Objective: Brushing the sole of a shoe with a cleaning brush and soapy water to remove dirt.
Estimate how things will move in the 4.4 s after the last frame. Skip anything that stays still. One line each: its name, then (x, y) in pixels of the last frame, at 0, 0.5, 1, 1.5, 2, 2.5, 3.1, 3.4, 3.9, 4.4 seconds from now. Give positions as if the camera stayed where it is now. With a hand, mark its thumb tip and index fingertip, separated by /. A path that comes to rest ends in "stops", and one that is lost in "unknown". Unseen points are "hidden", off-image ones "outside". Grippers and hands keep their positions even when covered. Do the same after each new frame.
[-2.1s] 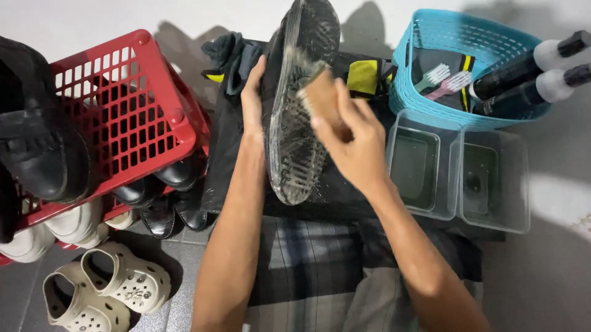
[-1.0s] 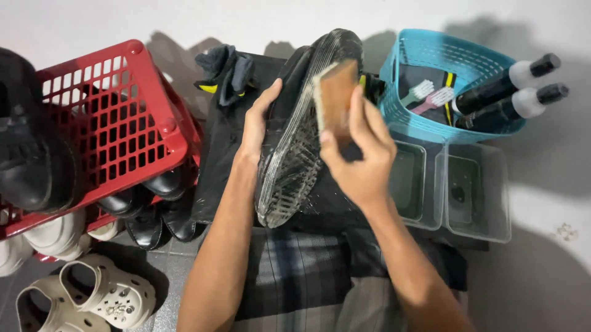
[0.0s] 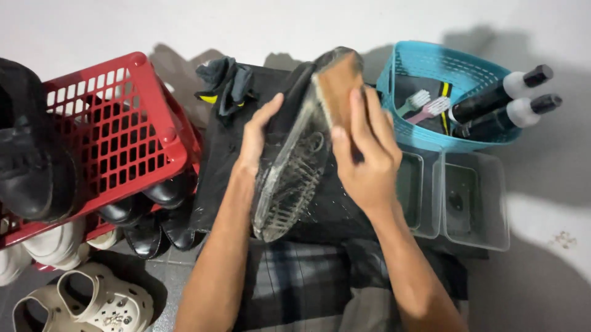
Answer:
black leather shoe: (297, 144) (293, 137) (283, 124) (294, 124) (295, 124) (294, 125) (286, 120) (299, 131) (303, 135) (308, 148)
wooden cleaning brush: (339, 94) (349, 92) (309, 136) (480, 194) (458, 184) (424, 168) (317, 120) (331, 58) (320, 83) (335, 75)
left hand: (298, 93)/(296, 97) (274, 91)/(285, 95) (253, 84)/(265, 78) (276, 84)/(290, 80) (267, 86)/(286, 70) (248, 87)/(274, 76) (230, 89)/(250, 78) (245, 95)/(267, 95) (247, 95)/(261, 95) (259, 102)/(274, 102)
right hand: (337, 126)/(351, 96) (345, 114)/(360, 86) (311, 160)/(318, 126) (470, 205)/(496, 183) (452, 192)/(465, 176) (437, 163)/(414, 150) (314, 134)/(322, 100) (324, 78)/(341, 45) (315, 101)/(322, 69) (324, 99)/(332, 71)

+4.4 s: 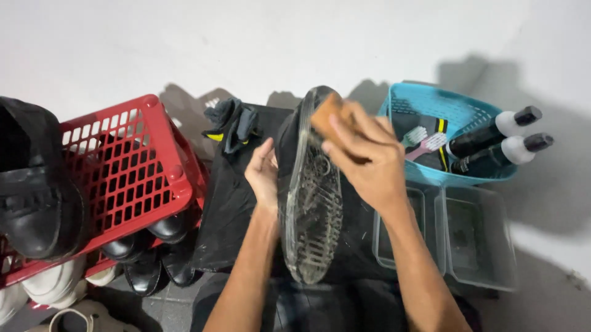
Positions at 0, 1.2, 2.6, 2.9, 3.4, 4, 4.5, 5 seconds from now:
wooden cleaning brush: (334, 123) (332, 152) (335, 141) (340, 133) (349, 129) (344, 134) (349, 137) (360, 131)
left hand: (262, 141)/(277, 140) (251, 146)/(271, 148) (256, 147)/(282, 154) (260, 144)/(286, 150) (268, 136)/(296, 141) (266, 141)/(296, 156) (275, 137)/(306, 152) (273, 143)/(297, 154)
right hand: (325, 143)/(332, 119) (329, 149)/(338, 129) (331, 149)/(342, 115) (335, 138)/(350, 105) (345, 132)/(360, 103) (340, 136)/(355, 107) (349, 130)/(360, 107) (361, 119)/(369, 97)

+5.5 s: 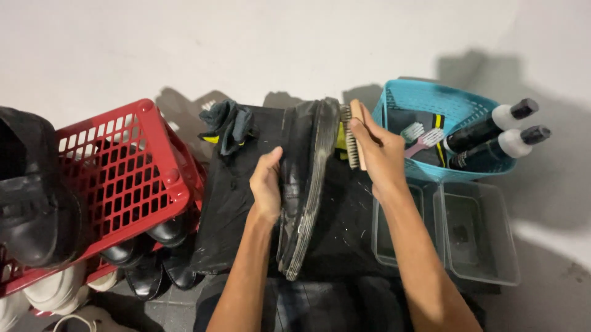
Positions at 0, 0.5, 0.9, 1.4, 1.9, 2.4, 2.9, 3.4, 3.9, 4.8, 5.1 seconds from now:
black leather shoe: (306, 184) (303, 187) (295, 183) (293, 181) (300, 186) (302, 185) (301, 185) (304, 183) (308, 185) (276, 160) (273, 160)
wooden cleaning brush: (355, 135) (355, 132) (334, 139) (325, 143) (335, 128) (325, 138) (319, 125) (335, 113) (353, 100) (310, 165) (315, 161)
left hand: (275, 149)/(303, 159) (274, 143)/(299, 155) (253, 138)/(282, 160) (240, 145)/(262, 175) (252, 149)/(274, 174) (244, 145)/(275, 164) (236, 145)/(269, 154) (245, 146)/(273, 174) (255, 148)/(283, 173) (208, 148)/(241, 127) (204, 149)/(236, 131)
right hand: (355, 121)/(361, 106) (352, 127)/(366, 101) (328, 145)/(345, 111) (316, 166)/(327, 125) (320, 141)/(335, 109) (318, 161)/(323, 123) (311, 150)/(322, 118) (329, 138)/(341, 101) (353, 115)/(362, 87) (317, 194)/(314, 149) (317, 187)/(319, 141)

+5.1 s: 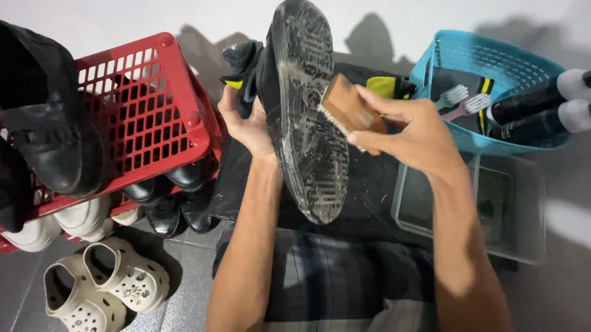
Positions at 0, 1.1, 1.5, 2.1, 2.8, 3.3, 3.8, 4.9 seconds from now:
black leather shoe: (301, 111) (306, 115) (305, 112) (303, 109) (316, 118) (322, 127) (318, 119) (317, 119)
wooden cleaning brush: (352, 113) (330, 176) (350, 144) (349, 142) (377, 115) (375, 114) (367, 130) (358, 149)
left hand: (228, 91)/(263, 74) (243, 95)/(242, 87) (237, 88)/(262, 68) (232, 92)/(242, 81) (290, 73)/(327, 65) (310, 83)/(332, 80) (301, 80)/(330, 75) (301, 81)/(332, 77)
right hand: (351, 143)/(358, 92) (345, 211)/(336, 153) (358, 171)/(361, 122) (353, 174)/(355, 125) (370, 131)/(393, 88) (364, 136)/(376, 96) (361, 151)/(361, 120) (357, 184)/(354, 131)

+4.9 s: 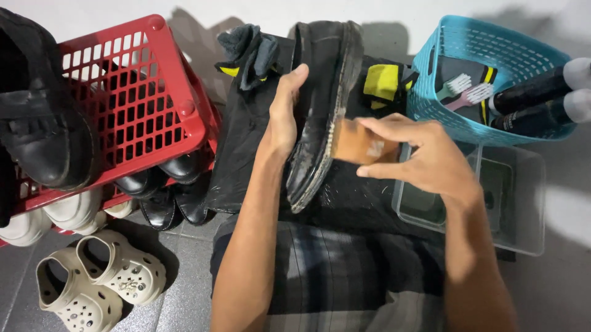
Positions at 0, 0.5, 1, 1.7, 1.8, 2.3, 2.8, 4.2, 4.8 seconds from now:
black leather shoe: (321, 111) (319, 109) (324, 112) (318, 112) (318, 110) (309, 104) (305, 110) (308, 113) (319, 116)
wooden cleaning brush: (363, 142) (376, 103) (369, 138) (363, 147) (363, 142) (340, 181) (328, 180) (333, 147) (363, 107)
left hand: (305, 69)/(338, 65) (304, 68)/(329, 56) (306, 73)/(325, 71) (295, 68)/(323, 54) (296, 66)/(324, 55) (286, 60)/(307, 47) (308, 61)/(312, 76) (307, 57)/(319, 57) (313, 53)/(328, 61)
right hand: (362, 178)/(359, 123) (364, 129)/(385, 82) (368, 171)/(367, 114) (360, 181)/(356, 127) (358, 175)/(359, 121) (338, 207)/(325, 159) (330, 203)/(325, 187) (322, 170)/(332, 120) (357, 123)/(363, 88)

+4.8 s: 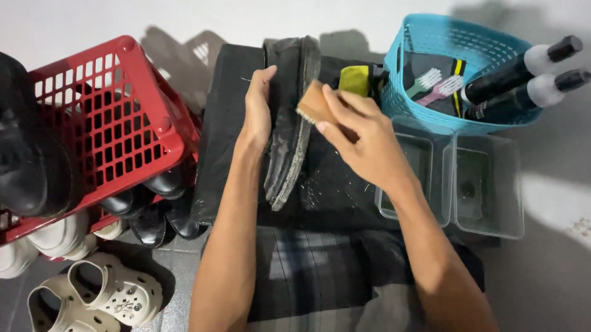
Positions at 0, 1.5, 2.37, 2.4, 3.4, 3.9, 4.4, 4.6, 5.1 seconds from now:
black leather shoe: (289, 120) (299, 123) (294, 118) (293, 118) (300, 119) (304, 119) (297, 116) (307, 121) (313, 122)
wooden cleaning brush: (325, 109) (354, 69) (341, 83) (342, 82) (349, 57) (359, 43) (352, 58) (367, 46) (377, 53)
left hand: (273, 61)/(292, 66) (285, 73)/(297, 88) (278, 72)/(288, 88) (276, 72)/(282, 91) (284, 79)/(296, 70) (295, 79)/(294, 107) (287, 72)/(304, 91) (295, 78)/(310, 85) (310, 82)/(327, 79)
right hand: (322, 125)/(322, 90) (345, 91)/(363, 38) (335, 101)/(345, 54) (333, 105)/(341, 57) (347, 77)/(356, 40) (356, 62)/(369, 25) (350, 74)/(354, 46) (363, 61)/(374, 28) (381, 66)/(381, 35)

